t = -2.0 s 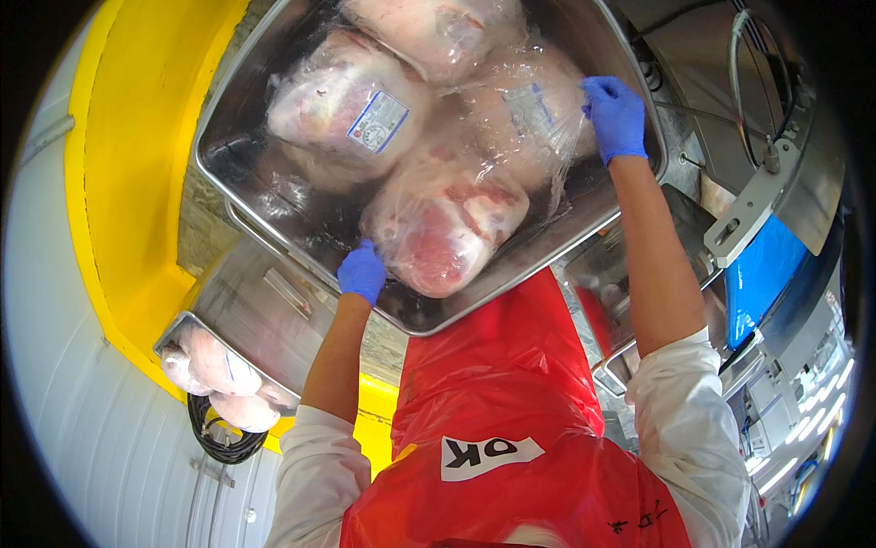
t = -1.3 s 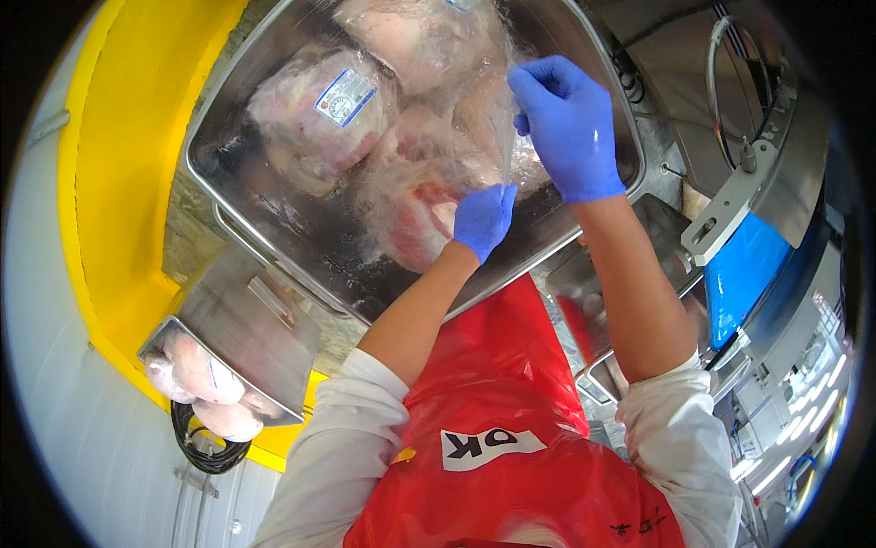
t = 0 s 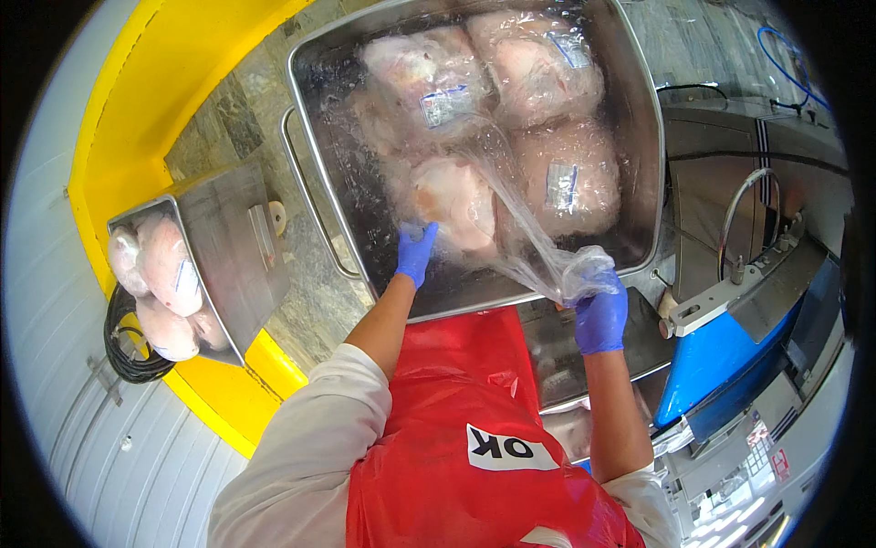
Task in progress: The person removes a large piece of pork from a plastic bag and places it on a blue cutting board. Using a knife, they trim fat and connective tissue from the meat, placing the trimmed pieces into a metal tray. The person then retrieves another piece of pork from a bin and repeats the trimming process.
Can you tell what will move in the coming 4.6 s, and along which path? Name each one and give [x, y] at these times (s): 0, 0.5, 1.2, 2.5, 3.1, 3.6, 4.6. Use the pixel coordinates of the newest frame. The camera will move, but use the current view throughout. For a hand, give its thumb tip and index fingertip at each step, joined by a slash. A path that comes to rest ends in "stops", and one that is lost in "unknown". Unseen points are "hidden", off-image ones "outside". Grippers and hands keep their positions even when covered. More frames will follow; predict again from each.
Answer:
large raw pork piece: [449, 205] [451, 213] [464, 234] [462, 201] [476, 203] [476, 199] [486, 209]
clear plastic wrap: [554, 260] [555, 275] [486, 196] [392, 114] [410, 145] [384, 181] [376, 158]
left hand: [432, 227]/[414, 225] [467, 236]/[436, 193] [476, 161]/[482, 167] [365, 107]/[368, 109] [396, 194]/[383, 147] [379, 203]/[378, 210] [329, 165]/[314, 188]
right hand: [593, 267]/[585, 255] [589, 269]/[572, 261] [468, 231]/[486, 214] [471, 201]/[475, 208] [509, 139]/[513, 133] [445, 272]/[459, 250] [446, 223]/[487, 186]

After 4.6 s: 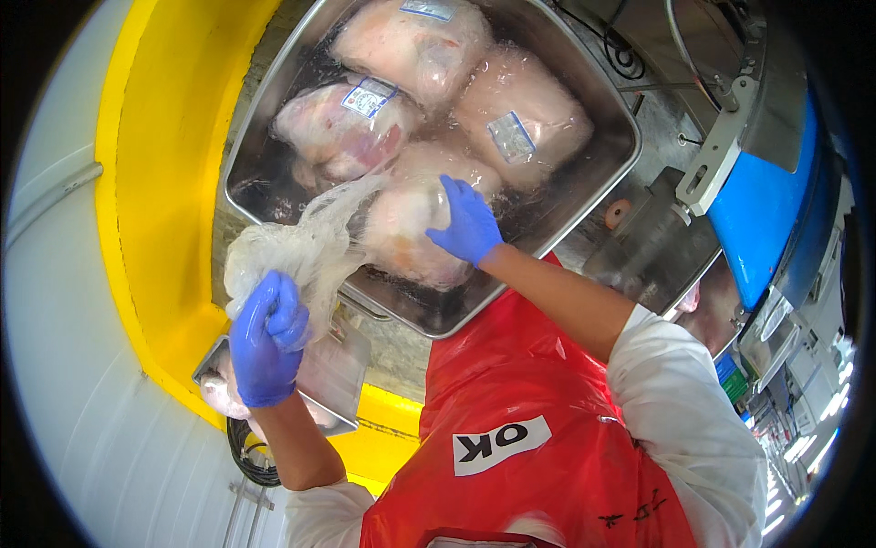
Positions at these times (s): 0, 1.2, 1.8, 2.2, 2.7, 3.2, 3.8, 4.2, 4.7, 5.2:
large raw pork piece: [422, 216] [356, 251] [356, 251] [356, 251] [356, 251] [419, 208] [402, 207] [400, 208] [413, 208] [438, 209]
clear plastic wrap: [294, 253] [459, 235] [423, 238] [367, 239] [399, 221] [350, 194] [299, 209] [311, 226] [308, 219] [348, 287]
left hand: [267, 282]/[266, 305] [481, 255]/[473, 246] [423, 256]/[431, 261] [376, 261]/[384, 261] [420, 252]/[405, 223] [341, 188]/[335, 172] [273, 218]/[259, 198] [258, 242]/[269, 226] [261, 219]/[278, 204] [314, 279]/[326, 272]
right hand: [427, 234]/[440, 180] [401, 178]/[410, 178] [404, 185]/[400, 183] [407, 253]/[402, 241] [407, 258]/[410, 254] [473, 235]/[473, 223] [485, 195]/[489, 197] [470, 32]/[461, 17] [399, 295]/[400, 289] [447, 346]/[456, 340]

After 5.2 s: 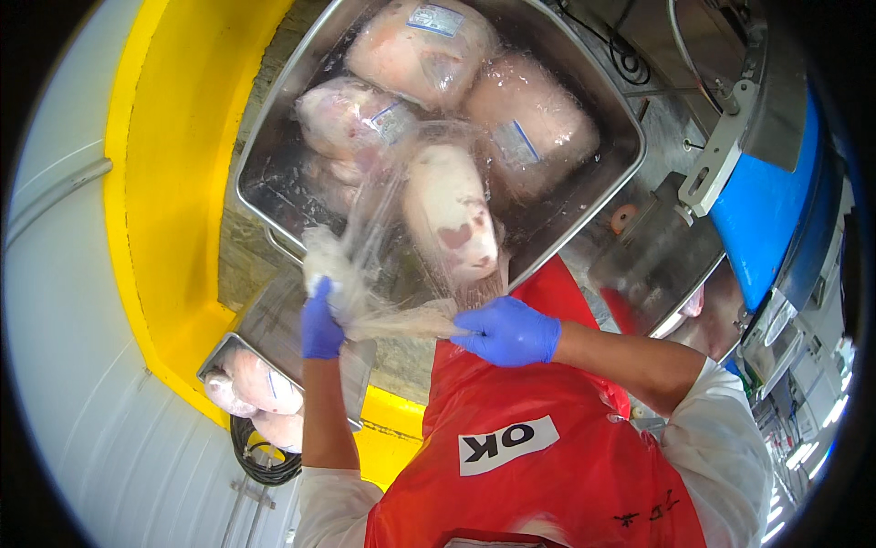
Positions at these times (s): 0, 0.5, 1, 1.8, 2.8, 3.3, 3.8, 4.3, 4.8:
large raw pork piece: [449, 208] [460, 203] [459, 202] [413, 226] [429, 231] [438, 207] [442, 201] [443, 212] [446, 219]
clear plastic wrap: [359, 285] [470, 269] [444, 273] [379, 312] [394, 293] [408, 272] [372, 311] [369, 293] [409, 253]
left hand: [324, 277]/[336, 271] [466, 225]/[471, 233] [423, 268]/[430, 262] [388, 347]/[388, 332] [415, 262]/[399, 260] [385, 252]/[389, 236] [350, 353]/[348, 325] [376, 342]/[363, 323] [419, 270]/[415, 251]
right hand: [456, 343]/[464, 338] [457, 351]/[459, 344] [493, 328]/[490, 309] [433, 228]/[427, 204] [447, 354]/[449, 348] [470, 351]/[467, 342] [459, 297]/[451, 257] [430, 319]/[431, 309] [445, 337]/[442, 326]

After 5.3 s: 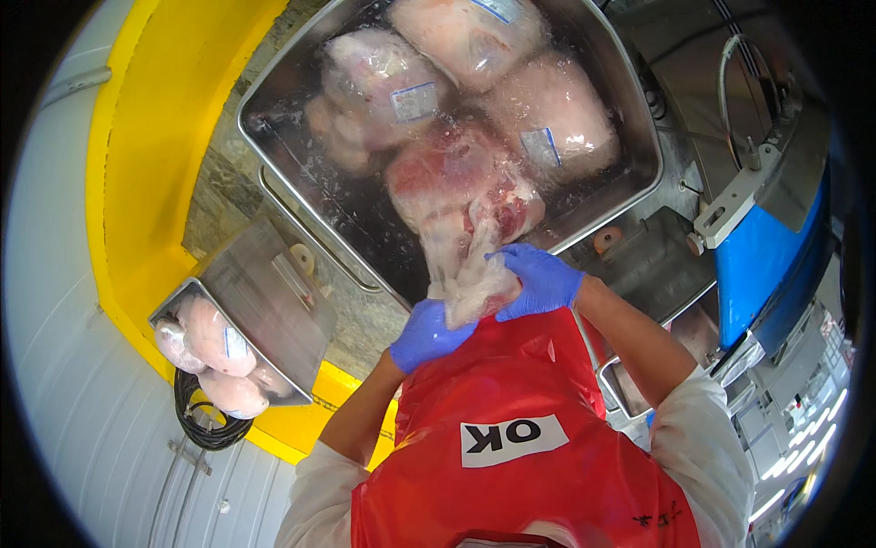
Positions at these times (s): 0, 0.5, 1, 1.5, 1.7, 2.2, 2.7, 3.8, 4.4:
large raw pork piece: [461, 185] [454, 211] [457, 216] [464, 223] [463, 222] [484, 197] [467, 189] [442, 187] [441, 200]
clear plastic wrap: [472, 274] [422, 296] [430, 293] [484, 290] [468, 303] [418, 202] [417, 228] [451, 262] [431, 286]
left hand: [476, 324]/[469, 312] [424, 342]/[420, 316] [417, 325]/[399, 278] [454, 319]/[447, 297] [434, 347]/[426, 322] [447, 235]/[439, 207] [387, 203]/[405, 198] [445, 241]/[454, 243] [453, 299]/[449, 289]
right hand: [500, 309]/[494, 256] [443, 297]/[432, 285] [465, 326]/[476, 316] [502, 307]/[495, 288] [492, 322]/[484, 303] [397, 225]/[400, 207] [472, 219]/[485, 214] [443, 282]/[442, 282] [422, 248]/[419, 255]

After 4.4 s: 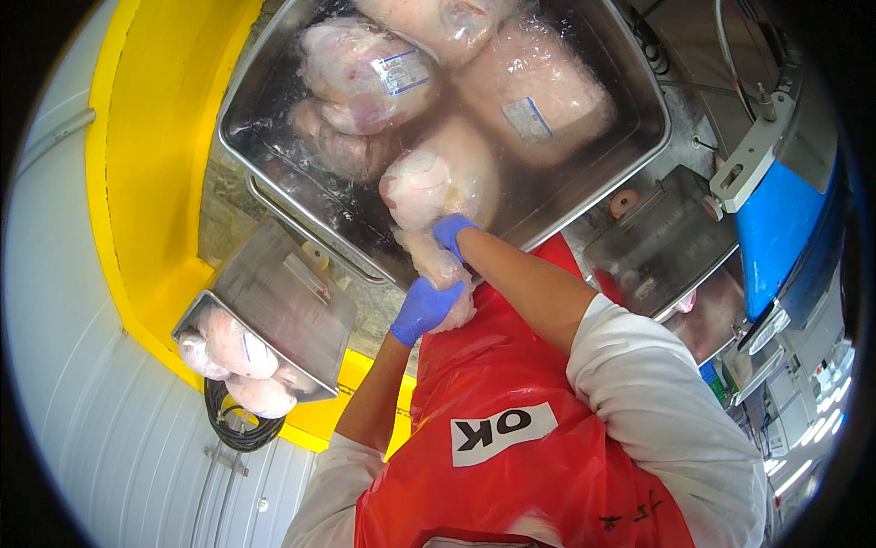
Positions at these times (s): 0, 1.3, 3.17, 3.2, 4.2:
large raw pork piece: [438, 181] [465, 185] [465, 211] [465, 210] [475, 194]
clear plastic wrap: [438, 271] [445, 253] [450, 262] [450, 263] [424, 247]
left hand: [459, 283]/[456, 273] [452, 239]/[463, 238] [470, 256]/[466, 258] [468, 256]/[467, 258] [425, 251]/[413, 239]
right hand: [425, 232]/[424, 239] [452, 245]/[455, 256] [465, 276]/[470, 282] [465, 277]/[470, 282] [433, 225]/[428, 221]

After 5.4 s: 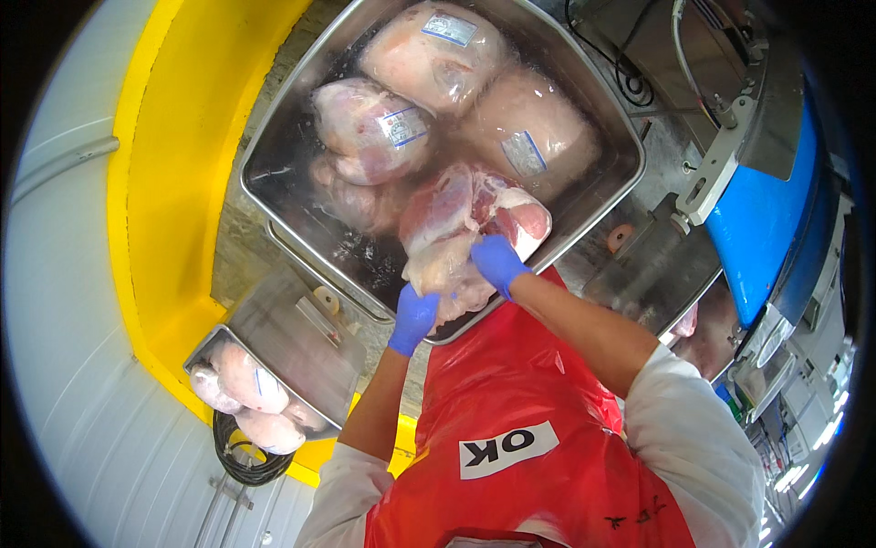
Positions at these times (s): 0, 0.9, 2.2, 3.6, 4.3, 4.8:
large raw pork piece: [472, 215] [465, 196] [448, 219] [456, 245] stops
clear plastic wrap: [449, 277] [432, 243] [460, 301] [479, 299] [476, 308] [484, 305]
left hand: [436, 293]/[440, 277] [424, 244]/[428, 229] [436, 283]/[456, 280] [477, 292]/[485, 290] [477, 304]/[485, 298] [479, 283]/[485, 281]
right hand: [473, 246]/[467, 247] [457, 270]/[455, 255] [467, 271]/[469, 277] [476, 318]/[481, 311] [479, 332]/[481, 323] [472, 336]/[477, 322]

